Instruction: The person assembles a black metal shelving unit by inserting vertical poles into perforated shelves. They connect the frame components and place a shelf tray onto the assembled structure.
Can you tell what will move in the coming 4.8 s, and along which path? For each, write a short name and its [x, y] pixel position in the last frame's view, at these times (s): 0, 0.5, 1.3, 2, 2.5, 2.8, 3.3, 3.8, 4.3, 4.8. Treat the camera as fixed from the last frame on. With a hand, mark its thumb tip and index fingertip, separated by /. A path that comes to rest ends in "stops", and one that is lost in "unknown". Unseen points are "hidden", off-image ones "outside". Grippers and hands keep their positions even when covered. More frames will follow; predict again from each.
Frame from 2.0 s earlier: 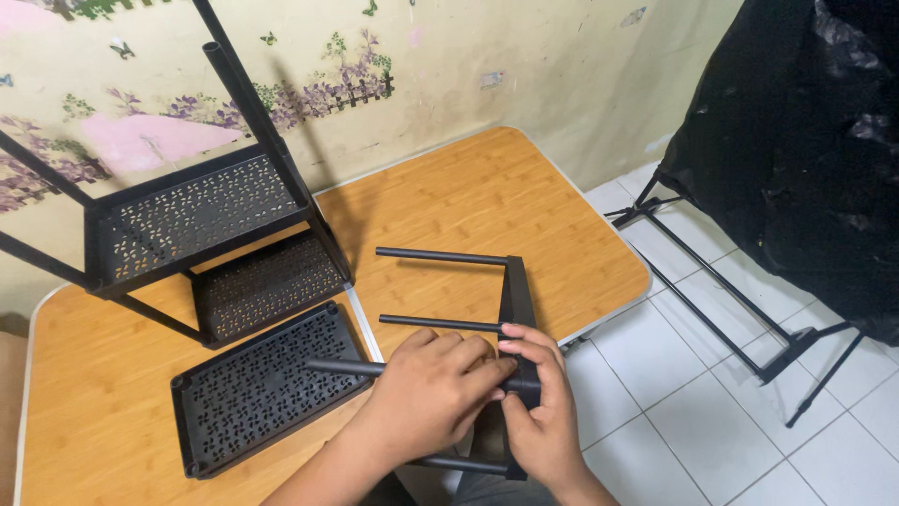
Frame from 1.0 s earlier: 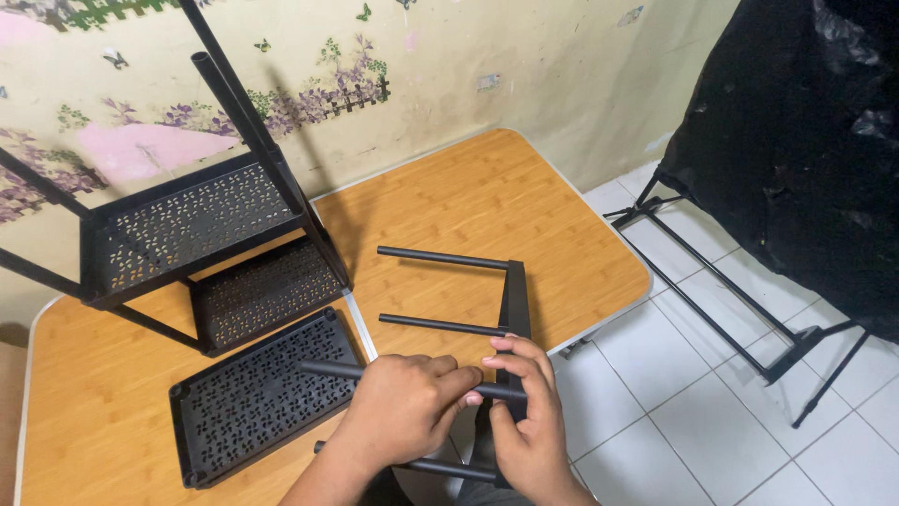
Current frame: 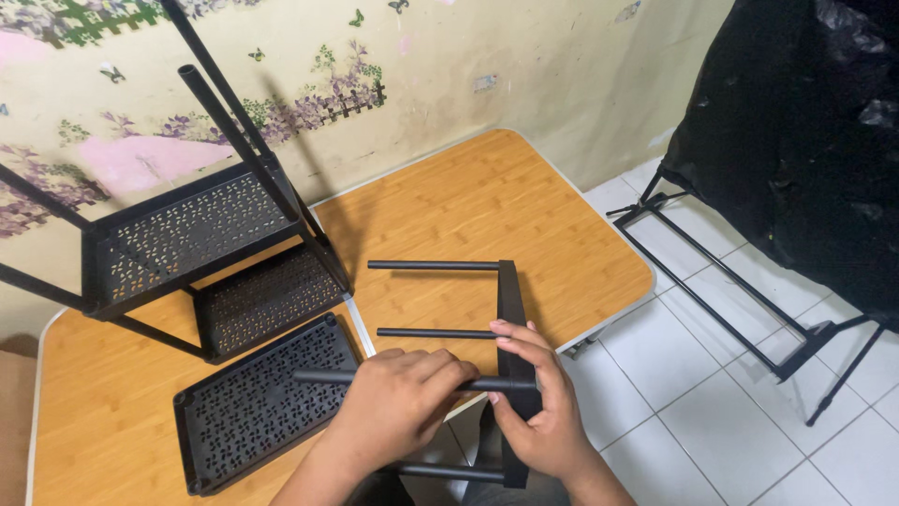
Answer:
black perforated shelf with four poles: [511, 365] [505, 379] [508, 376] [509, 381] [509, 385] [505, 389] [501, 390] [503, 389] [506, 393] [513, 392]
left hand: [458, 400]/[466, 376] [457, 355]/[471, 335] [465, 309]/[472, 294] [478, 319]/[472, 310] [488, 335]/[483, 307] [475, 339]/[468, 317] [480, 342]/[478, 322] [485, 342]/[480, 328] [486, 349]/[479, 331] [497, 356]/[479, 337]
right hand: [492, 392]/[498, 342] [490, 372]/[495, 321] [494, 329]/[488, 279] [497, 343]/[495, 269] [492, 346]/[488, 278] [486, 356]/[479, 283] [489, 360]/[481, 286] [492, 361]/[483, 286] [492, 368]/[481, 292] [500, 371]/[478, 309]

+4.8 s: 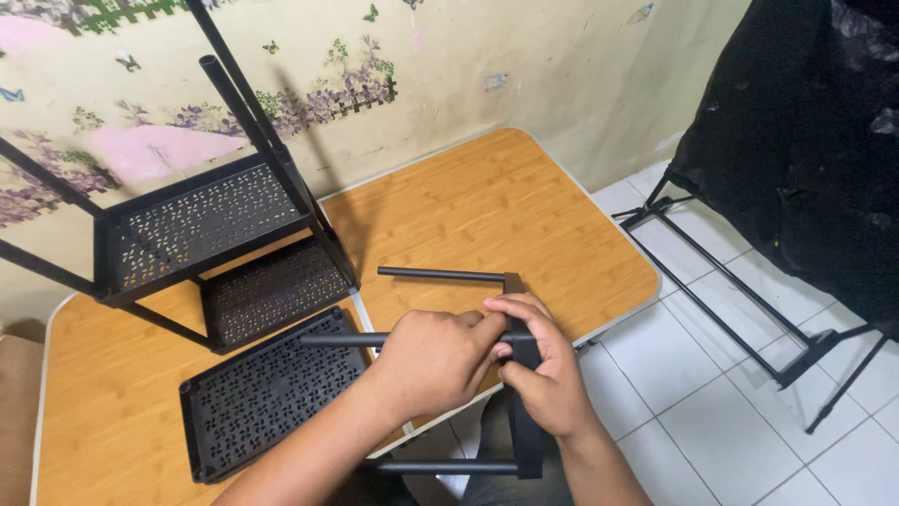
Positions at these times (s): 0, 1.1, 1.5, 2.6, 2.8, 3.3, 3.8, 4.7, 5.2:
black perforated shelf with four poles: [521, 391] [514, 378] [517, 377] [506, 383] stops
left hand: [506, 354]/[488, 334] [489, 352]/[480, 339] [490, 364]/[478, 340] [476, 369]/[458, 358] [477, 366]/[455, 363] [473, 376]/[451, 355] [467, 377]/[463, 356] [472, 379]/[456, 350] [466, 374]/[447, 360]
right hand: [508, 370]/[488, 307] [498, 368]/[485, 312] [500, 374]/[483, 318] [497, 380]/[475, 326] [498, 379]/[475, 325] [501, 380]/[483, 341] [497, 384]/[478, 353] [500, 384]/[485, 356] [500, 383]/[487, 355]

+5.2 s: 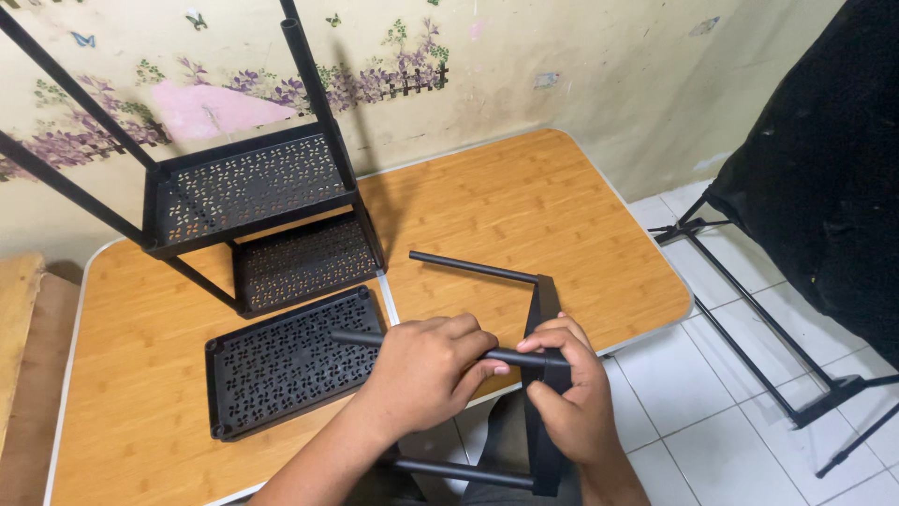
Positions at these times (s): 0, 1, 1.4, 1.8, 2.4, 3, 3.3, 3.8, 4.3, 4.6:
left hand: [507, 370]/[488, 354] [509, 378]/[498, 353] [506, 374]/[505, 356] [505, 376]/[502, 360] [499, 391]/[491, 363] [496, 374]/[483, 353] [499, 380]/[486, 358] [502, 376]/[485, 364] [506, 376]/[503, 355] [514, 378]/[505, 365]

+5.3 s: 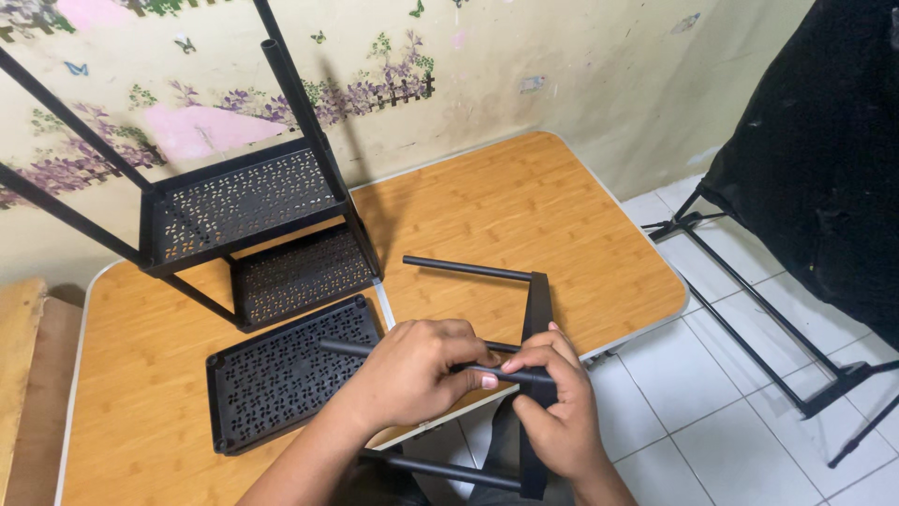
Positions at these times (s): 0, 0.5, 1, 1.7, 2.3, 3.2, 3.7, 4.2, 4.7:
left hand: [496, 385]/[492, 369] [471, 389]/[460, 369] [456, 380]/[450, 359] [469, 375]/[459, 357] [469, 381]/[457, 355] [457, 373]/[443, 352] [458, 375]/[439, 363] [461, 376]/[437, 372] [459, 381]/[453, 359]

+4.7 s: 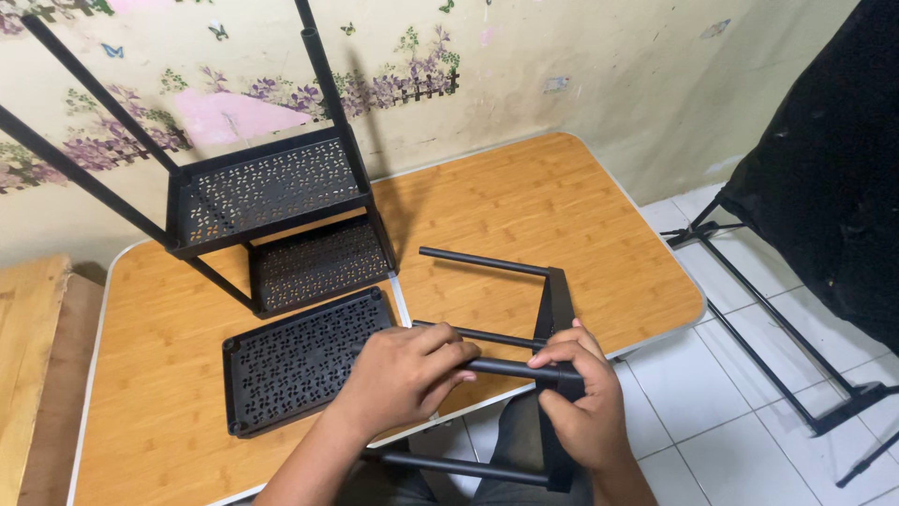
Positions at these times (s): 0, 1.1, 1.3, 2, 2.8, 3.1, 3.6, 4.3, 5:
black perforated shelf with four poles: [555, 379] [555, 376] [558, 375] [561, 376] [562, 377] [564, 376] [560, 364] [555, 305] [562, 276]
left hand: [478, 376]/[473, 354] [461, 377]/[430, 357] [454, 365]/[432, 343] [462, 362]/[432, 357] [487, 376]/[472, 359] [487, 374]/[474, 359] [492, 369]/[477, 351] [479, 353]/[479, 337] [480, 330]/[488, 316]
right hand: [550, 389]/[538, 368] [555, 391]/[543, 368] [561, 386]/[548, 363] [564, 388]/[552, 363] [572, 391]/[561, 367] [569, 390]/[556, 362] [566, 388]/[565, 354] [533, 374]/[543, 335] [547, 343]/[535, 320]

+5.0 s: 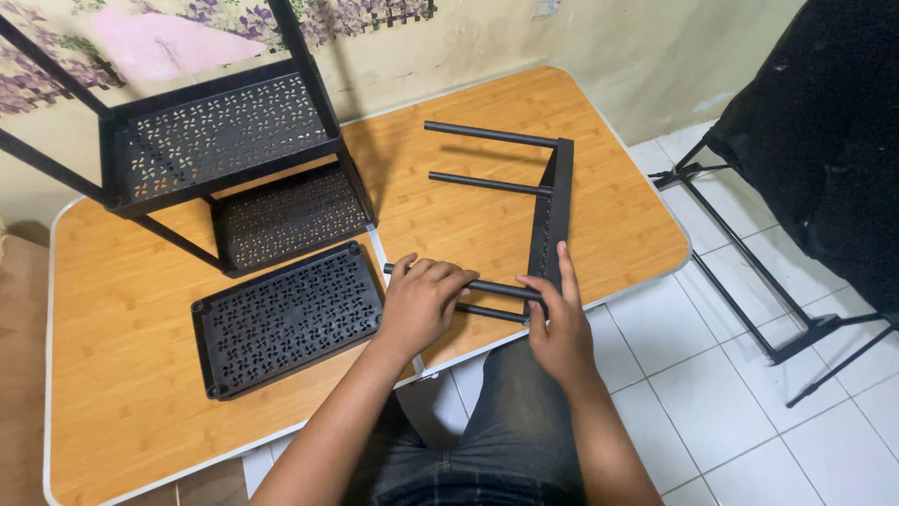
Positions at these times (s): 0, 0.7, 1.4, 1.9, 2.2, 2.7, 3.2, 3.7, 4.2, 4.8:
black perforated shelf with four poles: [548, 232] [553, 230] [515, 258] [511, 256] [504, 250] stops
left hand: [464, 293]/[472, 277] [406, 287]/[359, 242] [439, 283]/[439, 264] [435, 270]/[429, 246] [368, 284]/[356, 252] [255, 320]/[220, 291] [242, 346]/[186, 331] [237, 348]/[193, 331] [236, 350]/[193, 333] [218, 353]/[169, 328]
right hand: [534, 303]/[521, 280] [543, 290]/[540, 287] [519, 324]/[521, 315] [501, 332]/[527, 301] [479, 355]/[528, 329] [373, 334]/[377, 286] [366, 303]/[369, 263] [369, 305]/[372, 263] [369, 305]/[373, 263] [357, 307]/[369, 258]

